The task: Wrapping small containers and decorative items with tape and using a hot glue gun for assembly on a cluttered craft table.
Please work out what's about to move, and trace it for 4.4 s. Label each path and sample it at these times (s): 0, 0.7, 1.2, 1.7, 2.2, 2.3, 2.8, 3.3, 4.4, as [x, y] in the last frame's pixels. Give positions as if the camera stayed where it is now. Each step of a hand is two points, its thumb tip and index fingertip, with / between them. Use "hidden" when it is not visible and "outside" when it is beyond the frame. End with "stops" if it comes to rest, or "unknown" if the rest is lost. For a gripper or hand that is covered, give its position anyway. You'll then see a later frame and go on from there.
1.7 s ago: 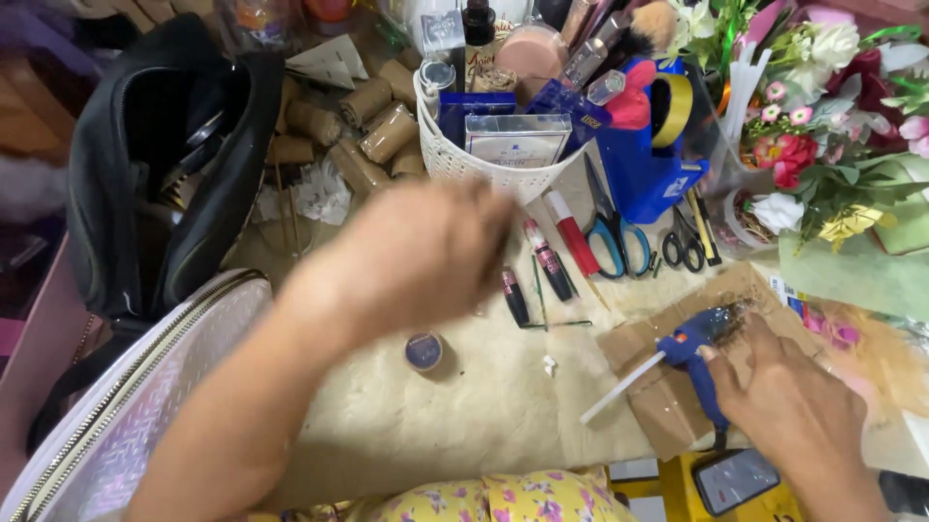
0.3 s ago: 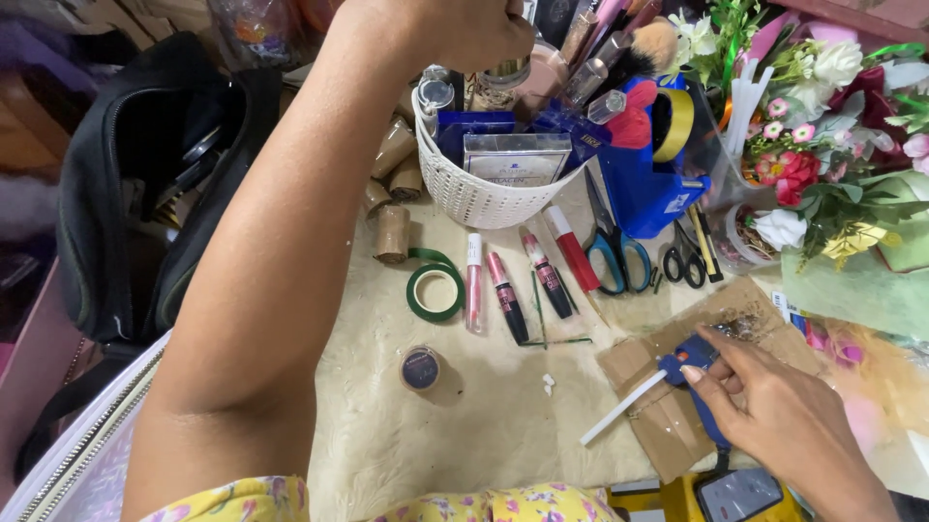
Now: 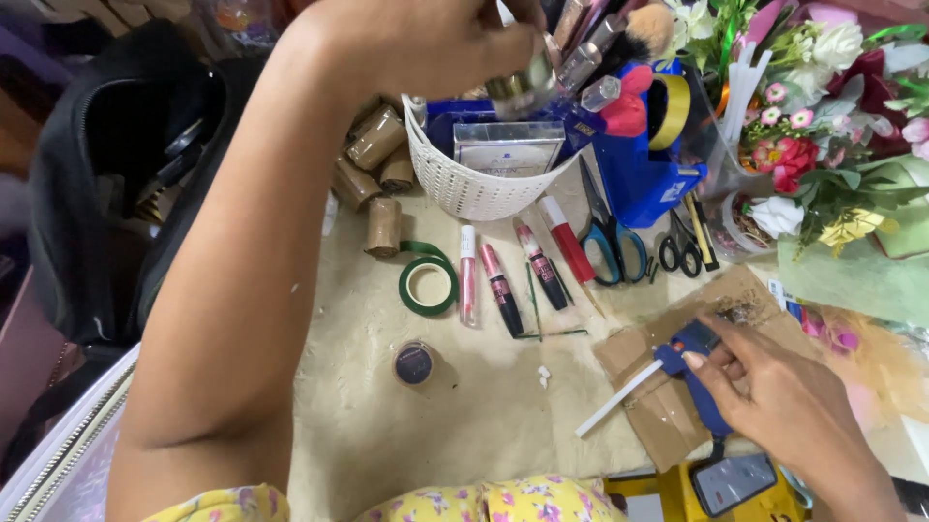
small glass jar with gold lid: [520, 81] [468, 246] [482, 228] [496, 242] [507, 240] [510, 237] [529, 211] [532, 205] [532, 228]
left hand: [529, 56]/[540, 42] [458, 222]/[491, 210] [463, 193]/[505, 195] [480, 209]/[520, 212] [489, 201]/[535, 208] [487, 197]/[535, 205] [497, 196]/[537, 172] [521, 244]/[553, 167] [546, 229]/[556, 207]
right hand: [692, 360]/[699, 311] [678, 155]/[679, 169] [675, 157]/[676, 155] [692, 189]/[690, 201] [678, 188]/[688, 218] [677, 194]/[681, 219] [639, 240]/[626, 244] [558, 227]/[546, 225] [571, 215]/[562, 194]

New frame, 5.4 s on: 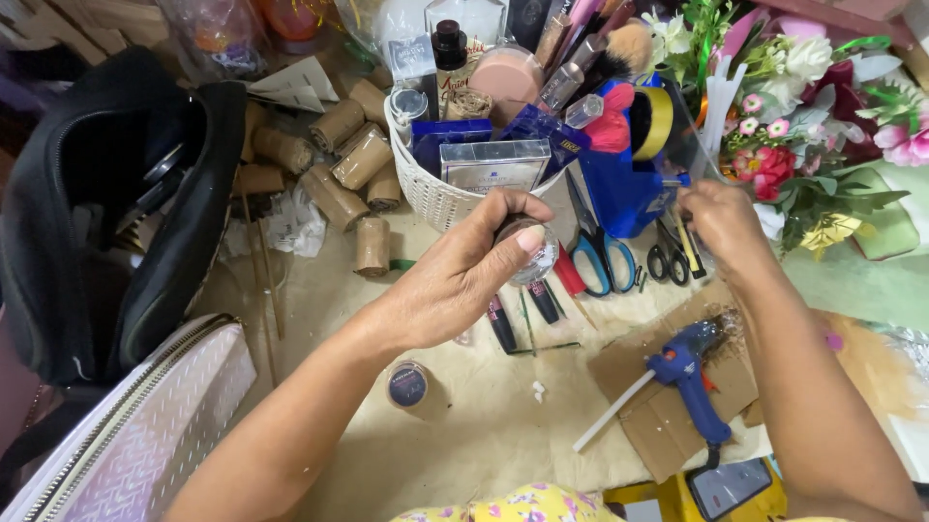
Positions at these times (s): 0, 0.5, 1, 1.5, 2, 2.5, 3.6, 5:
small glass jar with gold lid: [528, 249] [527, 245] [525, 240] [525, 240] [524, 225] [522, 224] [494, 74] [491, 90]
left hand: [531, 234]/[547, 224] [519, 222]/[550, 216] [508, 208]/[552, 214] [509, 207]/[549, 213] [514, 216]/[538, 191] [547, 253]/[540, 193] [463, 82]/[489, 52] [457, 54]/[442, 44]
right hand: [683, 195]/[671, 208] [672, 192]/[681, 214] [664, 197]/[677, 218] [668, 212]/[671, 215] [574, 244]/[563, 253] [567, 232]/[556, 228] [667, 243]/[633, 251] [690, 334]/[662, 331]

